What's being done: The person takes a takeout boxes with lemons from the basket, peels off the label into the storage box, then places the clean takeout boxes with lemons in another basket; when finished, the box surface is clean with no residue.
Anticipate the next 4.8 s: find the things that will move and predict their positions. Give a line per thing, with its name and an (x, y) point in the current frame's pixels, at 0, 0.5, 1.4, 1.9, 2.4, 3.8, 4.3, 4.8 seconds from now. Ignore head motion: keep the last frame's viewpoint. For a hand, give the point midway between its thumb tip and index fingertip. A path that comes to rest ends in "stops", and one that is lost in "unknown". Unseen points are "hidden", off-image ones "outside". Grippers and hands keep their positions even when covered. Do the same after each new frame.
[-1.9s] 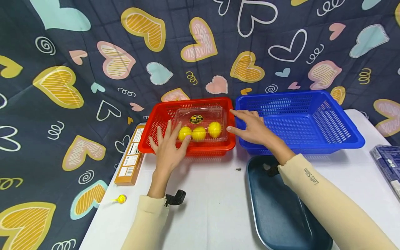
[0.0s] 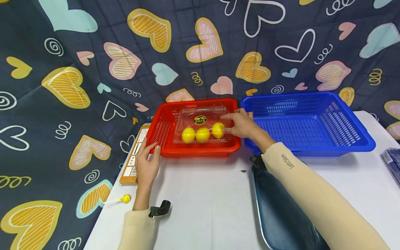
clear plastic takeout box with three lemons: (202, 126) (195, 126) (190, 127) (191, 127) (190, 126) (192, 126) (194, 124) (194, 119)
round black and gold label sticker: (200, 120) (193, 121) (187, 122) (187, 121) (185, 121) (186, 122) (188, 121) (188, 115)
right hand: (219, 125) (212, 123) (209, 112) (206, 117) (204, 118) (203, 115) (205, 110) (208, 105)

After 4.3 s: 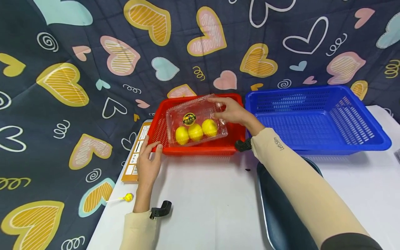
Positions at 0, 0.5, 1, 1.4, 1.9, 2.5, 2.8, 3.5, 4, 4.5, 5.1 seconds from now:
clear plastic takeout box with three lemons: (196, 122) (196, 117) (200, 115) (208, 122) (218, 133) (224, 159) (221, 170) (217, 186) (217, 188) (215, 189) (212, 188)
round black and gold label sticker: (189, 119) (189, 113) (192, 113) (202, 118) (212, 130) (217, 157) (213, 169) (209, 186) (208, 184) (207, 186) (207, 183)
right hand: (207, 107) (210, 102) (218, 101) (232, 108) (246, 122) (253, 150) (249, 160) (238, 175) (238, 177) stops

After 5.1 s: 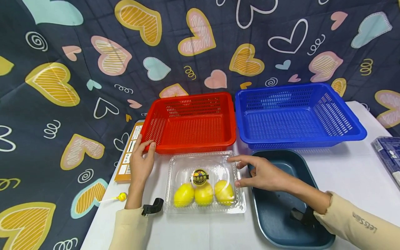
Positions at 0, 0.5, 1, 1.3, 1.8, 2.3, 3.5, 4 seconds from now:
left hand: (150, 142) (150, 142) (150, 142) (151, 143) (159, 143) (178, 162) (186, 169) (186, 169)
right hand: (229, 173) (228, 172) (228, 171) (230, 165) (233, 150) (220, 153) (192, 175) (192, 177)

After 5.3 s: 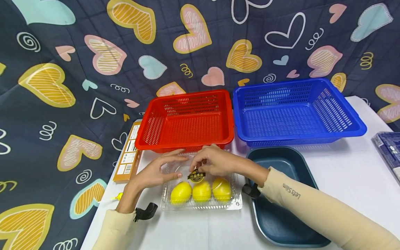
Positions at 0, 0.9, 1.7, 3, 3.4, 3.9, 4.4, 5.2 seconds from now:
round black and gold label sticker: (196, 175) (198, 168) (230, 157) (260, 167) (261, 174) stops
right hand: (192, 172) (194, 165) (228, 155) (257, 164) (257, 172) (257, 173) (259, 173) (280, 152)

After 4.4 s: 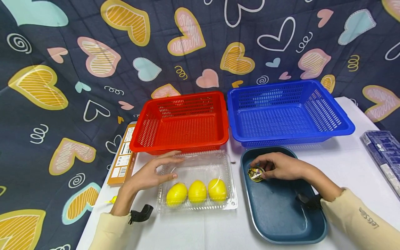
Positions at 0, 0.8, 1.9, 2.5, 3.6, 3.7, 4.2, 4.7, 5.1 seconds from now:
clear plastic takeout box with three lemons: (197, 181) (196, 181) (196, 182) (196, 182) (193, 187) (193, 187) (197, 175) (219, 149) (239, 122)
left hand: (178, 169) (178, 169) (169, 170) (169, 170) (165, 169) (165, 169) (165, 156) (182, 133) (202, 111)
right hand: (254, 172) (273, 151) (333, 114) (329, 114) stops

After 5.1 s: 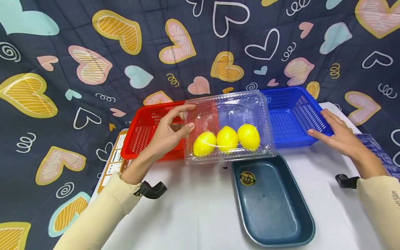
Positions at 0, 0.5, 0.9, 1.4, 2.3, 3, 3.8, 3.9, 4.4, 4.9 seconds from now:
clear plastic takeout box with three lemons: (229, 127) (245, 116) (257, 108) (266, 106) (269, 110) (268, 113) (269, 114) (269, 114) (268, 116) (266, 117)
left hand: (193, 117) (214, 106) (228, 95) (242, 92) (246, 98) (240, 103) (241, 106) (241, 106) (239, 106) (233, 102)

